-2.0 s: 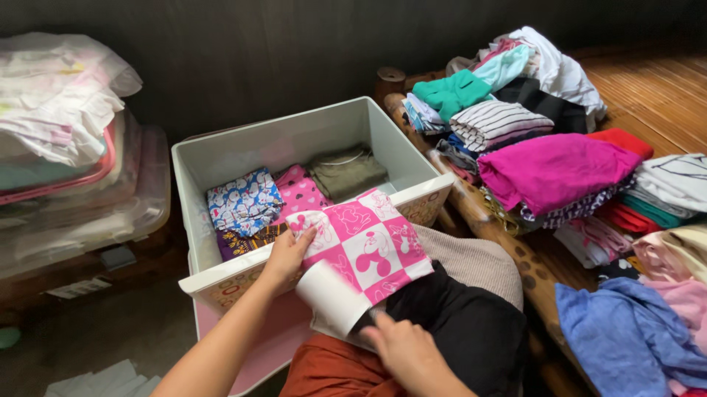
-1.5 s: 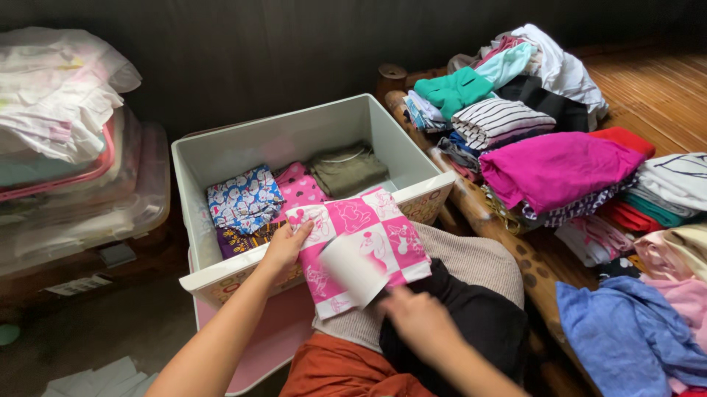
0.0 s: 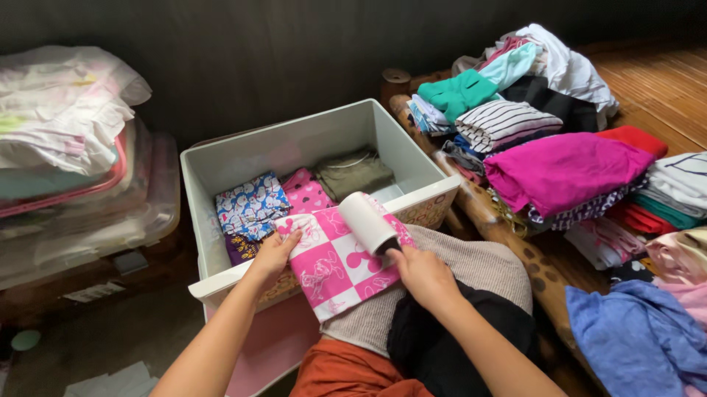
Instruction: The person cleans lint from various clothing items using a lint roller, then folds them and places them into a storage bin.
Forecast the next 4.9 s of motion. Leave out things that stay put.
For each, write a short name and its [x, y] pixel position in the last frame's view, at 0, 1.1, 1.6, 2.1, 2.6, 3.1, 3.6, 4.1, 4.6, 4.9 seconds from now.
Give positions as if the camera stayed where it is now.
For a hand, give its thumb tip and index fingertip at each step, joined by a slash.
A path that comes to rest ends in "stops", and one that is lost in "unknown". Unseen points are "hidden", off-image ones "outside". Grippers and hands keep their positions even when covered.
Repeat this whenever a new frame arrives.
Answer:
white lint roller with black handle: [376, 233] [572, 262] [592, 273] stops
pink and white checkered cloth: [340, 256] [370, 196] [384, 109] [350, 109] [339, 116] [333, 104] [349, 146] [350, 144] [383, 174] [383, 174]
black shirt: [458, 340] [458, 340] [458, 340] [458, 340] [458, 340] [458, 340] [458, 340] [458, 340] [458, 340] [462, 316]
left hand: [298, 233]/[305, 238] [335, 148]/[338, 155] [397, 111]/[410, 120] [325, 153]/[362, 176] [331, 148]/[346, 154] [326, 158]/[322, 149] [334, 190]/[321, 181] [346, 191]/[322, 176] [384, 173]/[383, 158] [416, 238]/[416, 232]
right hand: [390, 253]/[400, 261] [581, 280]/[598, 282] [414, 137]/[400, 137] [392, 142]/[380, 142] [411, 144]/[399, 151] [381, 146]/[372, 133] [367, 188]/[365, 170] [368, 192]/[369, 171] [406, 158]/[403, 156] [452, 243]/[455, 230]

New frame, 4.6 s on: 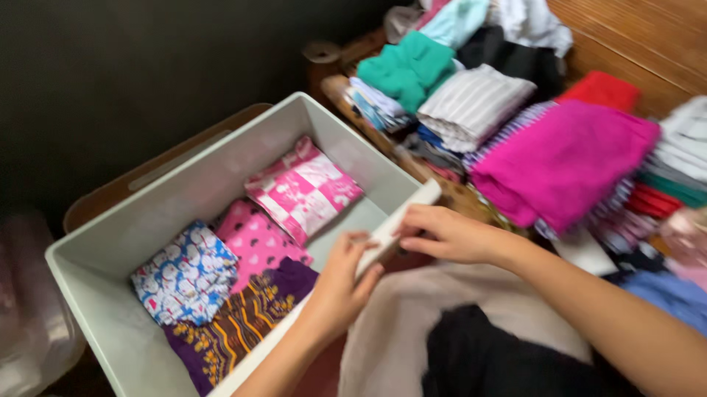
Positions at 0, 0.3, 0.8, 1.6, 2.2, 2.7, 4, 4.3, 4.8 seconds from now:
black shirt: [486, 358] [477, 374] outside [443, 238] outside outside [530, 240] [575, 218] [481, 320]
left hand: [378, 273]/[374, 248] [433, 369]/[431, 352] outside outside/[454, 373] outside [479, 377]/[481, 351] [507, 60]/[443, 110] unknown
right hand: [407, 248]/[401, 240] [479, 359]/[481, 336] outside outside outside [484, 389]/[469, 342] outside outside outside

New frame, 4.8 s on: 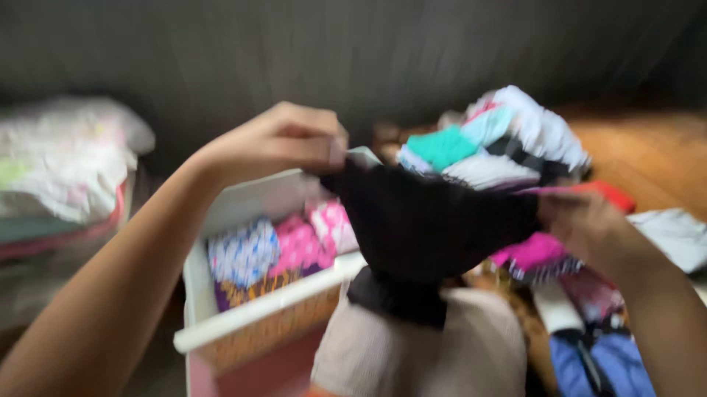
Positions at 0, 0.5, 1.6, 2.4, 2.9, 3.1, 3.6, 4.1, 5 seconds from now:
white lint roller with black handle: [564, 323] [564, 323] [564, 323] [404, 357] [419, 282] [354, 359] [412, 303] [408, 311] [410, 301]
black shirt: [420, 229] [383, 363] [381, 350] [372, 371] [345, 366] [339, 371] [348, 370] [348, 370] [347, 356]
left hand: [329, 164]/[334, 167] outside outside [358, 345]/[353, 345] [261, 384]/[263, 394] [239, 383]/[239, 396] [359, 287]/[371, 280] [386, 266]/[402, 271] [331, 307]/[328, 305]
right hand: [540, 213]/[523, 206] outside [484, 331]/[489, 325] [443, 376]/[446, 365] [431, 318]/[435, 315] [389, 372]/[397, 363] [429, 328]/[423, 353] [426, 339]/[413, 363] [411, 326]/[420, 331]

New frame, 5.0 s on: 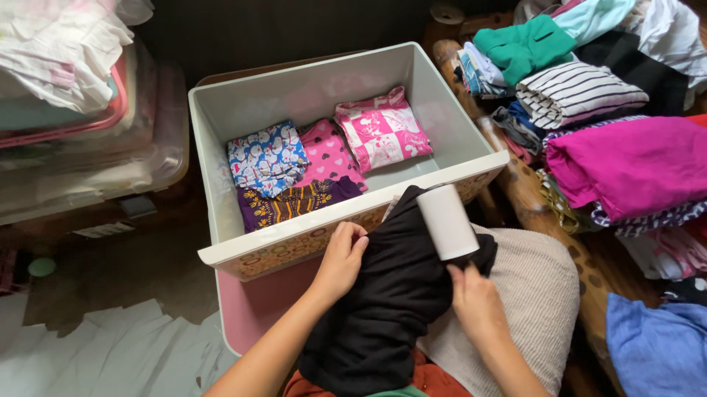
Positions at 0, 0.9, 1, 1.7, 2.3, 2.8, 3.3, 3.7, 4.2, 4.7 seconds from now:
white lint roller with black handle: [453, 238] [421, 269] [433, 257] [428, 247] [462, 231] [444, 228] [405, 243] [455, 209] [422, 252] [462, 225]
black shirt: [384, 296] [390, 300] [386, 303] [396, 302] [396, 292] [390, 293] [388, 306] [393, 297] [371, 301] [373, 291]
left hand: [365, 238]/[361, 235] [354, 310]/[342, 300] [344, 310]/[337, 304] [391, 248]/[377, 242] [336, 282]/[354, 279] [353, 326]/[355, 337] [364, 341]/[350, 352] [353, 320]/[350, 327] [335, 225]/[343, 226] [343, 178]/[352, 184]
right hand: [453, 266]/[460, 271] [428, 305]/[442, 301] [441, 290]/[455, 284] [439, 276]/[449, 289] [465, 276]/[468, 288] [454, 258]/[470, 266] [422, 274]/[446, 273] [454, 250]/[461, 254] [429, 283]/[441, 286] [452, 269]/[453, 284]

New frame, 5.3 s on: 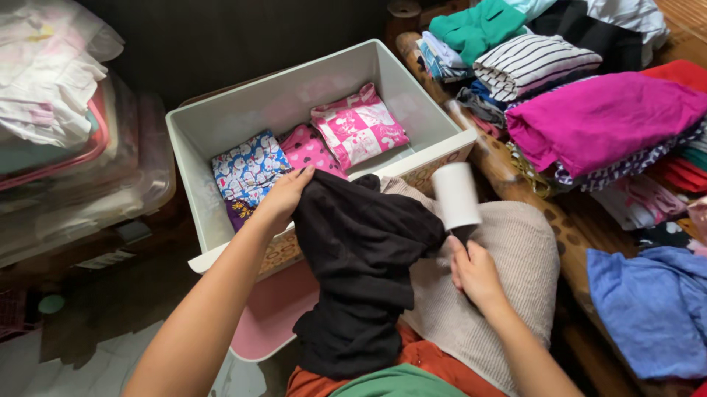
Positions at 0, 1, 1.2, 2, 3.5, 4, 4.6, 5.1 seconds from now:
white lint roller with black handle: [460, 211] [379, 274] [425, 211] [413, 228] [520, 133] [410, 243] [439, 206] [426, 204]
black shirt: [356, 265] [374, 254] [371, 263] [351, 260] [400, 243] [387, 249] [383, 250] [387, 245]
left hand: [312, 168]/[324, 177] [343, 255]/[342, 245] [339, 265]/[336, 273] [283, 256]/[291, 268] [326, 253]/[339, 245] [336, 264]/[339, 265] [321, 243]/[325, 244] [329, 246]/[332, 250]
right hand: [449, 240]/[449, 258] [407, 293]/[418, 286] [434, 241]/[446, 243] [431, 256]/[445, 252] [486, 184]/[495, 189] [422, 280]/[426, 268] [448, 247]/[458, 248] [439, 232]/[452, 230]

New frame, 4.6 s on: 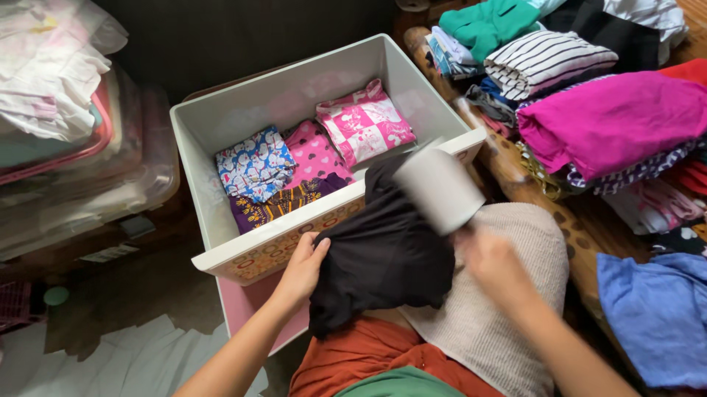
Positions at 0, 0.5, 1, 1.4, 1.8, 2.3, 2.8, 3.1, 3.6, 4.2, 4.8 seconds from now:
white lint roller with black handle: [447, 204] [433, 202] [490, 156] [442, 193] [448, 195] [435, 223] [400, 245] [448, 205] [410, 225] [347, 265] [499, 193]
black shirt: [389, 248] [393, 243] [400, 239] [400, 243] [397, 242] [402, 234] [373, 217] [342, 227] [338, 241] [348, 230] [386, 247]
left hand: [326, 241]/[330, 241] [334, 244]/[338, 248] [374, 282]/[383, 277] [363, 228]/[368, 219] [352, 232]/[358, 229] [344, 220]/[361, 223] [249, 210]/[273, 208] [200, 213]/[234, 212] [259, 241]/[249, 229] [254, 225]/[267, 224] [344, 251]/[340, 232]
right hand: [456, 246]/[466, 247] [446, 231]/[460, 229] [493, 188]/[502, 214] [459, 234]/[467, 244] [454, 228]/[469, 238] [442, 253]/[450, 265] [418, 275]/[432, 277] [451, 230]/[458, 246] [422, 253]/[436, 263] [380, 291]/[383, 295] [499, 231]/[503, 261]

